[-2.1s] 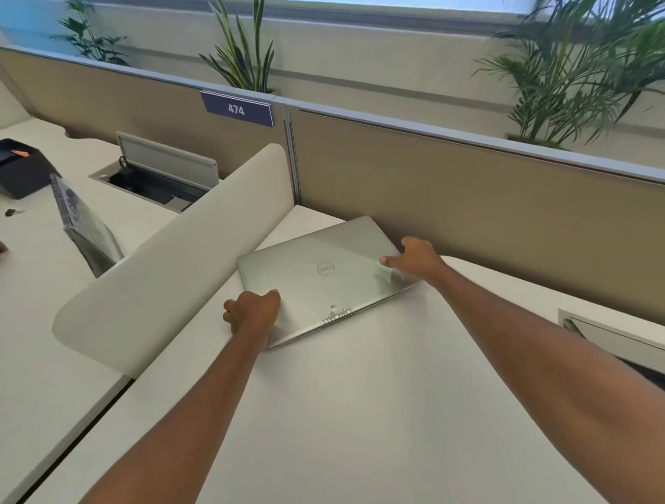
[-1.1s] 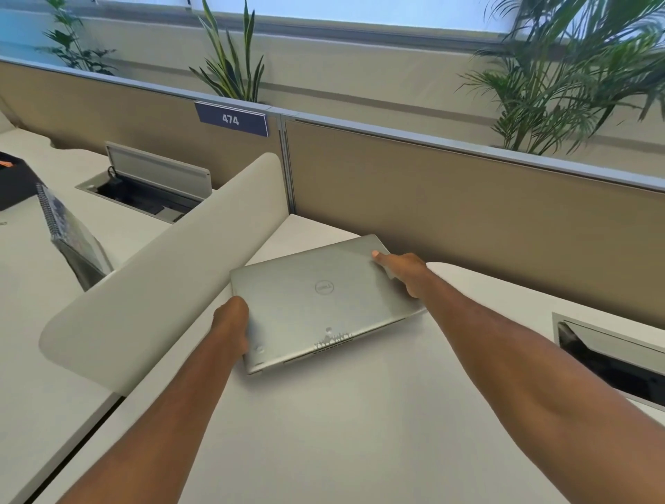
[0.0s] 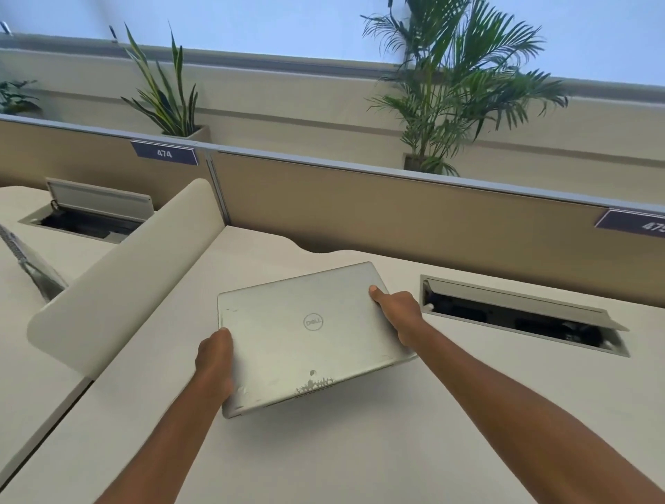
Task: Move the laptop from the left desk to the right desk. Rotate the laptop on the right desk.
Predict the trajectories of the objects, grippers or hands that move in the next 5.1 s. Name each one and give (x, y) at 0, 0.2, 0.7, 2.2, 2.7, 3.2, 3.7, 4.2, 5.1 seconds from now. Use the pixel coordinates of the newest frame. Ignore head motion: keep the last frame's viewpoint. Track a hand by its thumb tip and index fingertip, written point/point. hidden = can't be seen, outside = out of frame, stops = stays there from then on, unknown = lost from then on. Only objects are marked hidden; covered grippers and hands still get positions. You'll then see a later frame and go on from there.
silver Dell laptop: (314, 330) (345, 350) (435, 416) (525, 502) (526, 503) (522, 500) outside (527, 502) (524, 497)
left hand: (226, 344)/(227, 349) (253, 349)/(261, 353) (328, 385)/(331, 395) (412, 461)/(417, 479) (417, 467)/(423, 490) (416, 459)/(415, 482) (499, 428)/(473, 395) (523, 438)/(504, 411) (466, 445)/(461, 448)
right hand: (372, 287)/(381, 305) (411, 309)/(418, 329) (519, 383)/(522, 414) outside outside outside outside outside outside

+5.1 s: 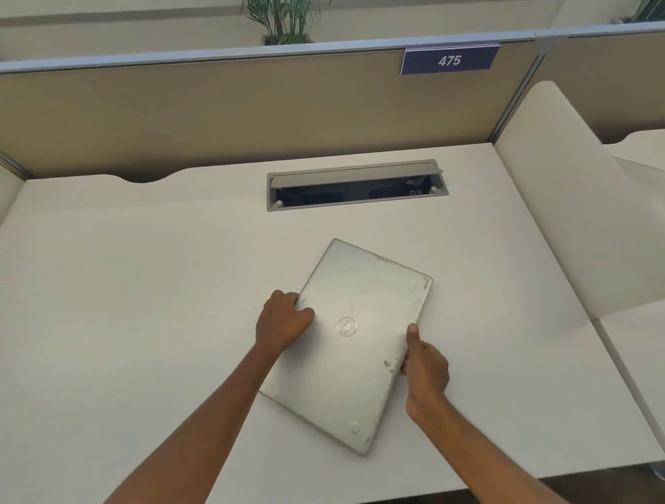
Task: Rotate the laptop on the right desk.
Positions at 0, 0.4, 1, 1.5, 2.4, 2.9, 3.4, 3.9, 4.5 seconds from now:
silver Dell laptop: (347, 333) (344, 330) (346, 329) (349, 327) (345, 327) (359, 332) (359, 333) (357, 321) (354, 313)
left hand: (305, 311)/(302, 315) (296, 335)/(280, 341) (297, 325)/(283, 339) (328, 267)/(318, 244) (288, 264)/(298, 256) (271, 307)/(278, 310) (266, 360)/(274, 354) (268, 360)/(268, 360) (302, 347)/(283, 338)
right hand: (414, 327)/(407, 358) (405, 292)/(419, 324) (391, 307)/(397, 318) (357, 433)/(355, 439) (394, 396)/(387, 407) (442, 358)/(440, 370) (443, 298)/(439, 318) (437, 282)/(432, 301) (417, 327)/(431, 297)

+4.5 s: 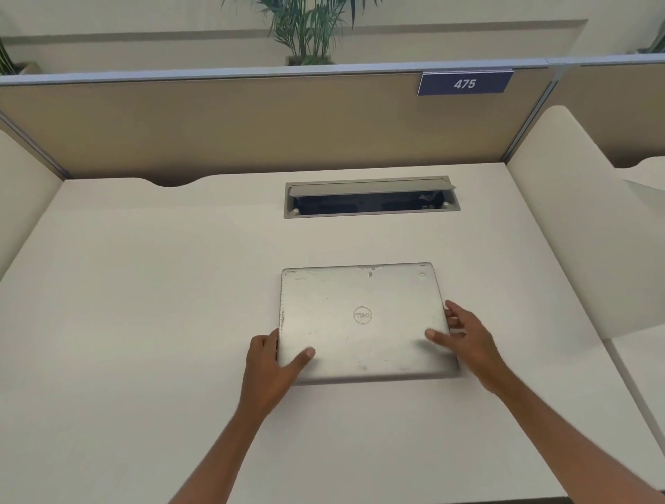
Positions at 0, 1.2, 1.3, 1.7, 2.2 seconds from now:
left hand: (311, 349)/(293, 339) (314, 378)/(278, 351) (314, 379)/(276, 347) (311, 376)/(273, 341) (314, 377)/(274, 341)
right hand: (425, 336)/(439, 308) (427, 368)/(450, 329) stops

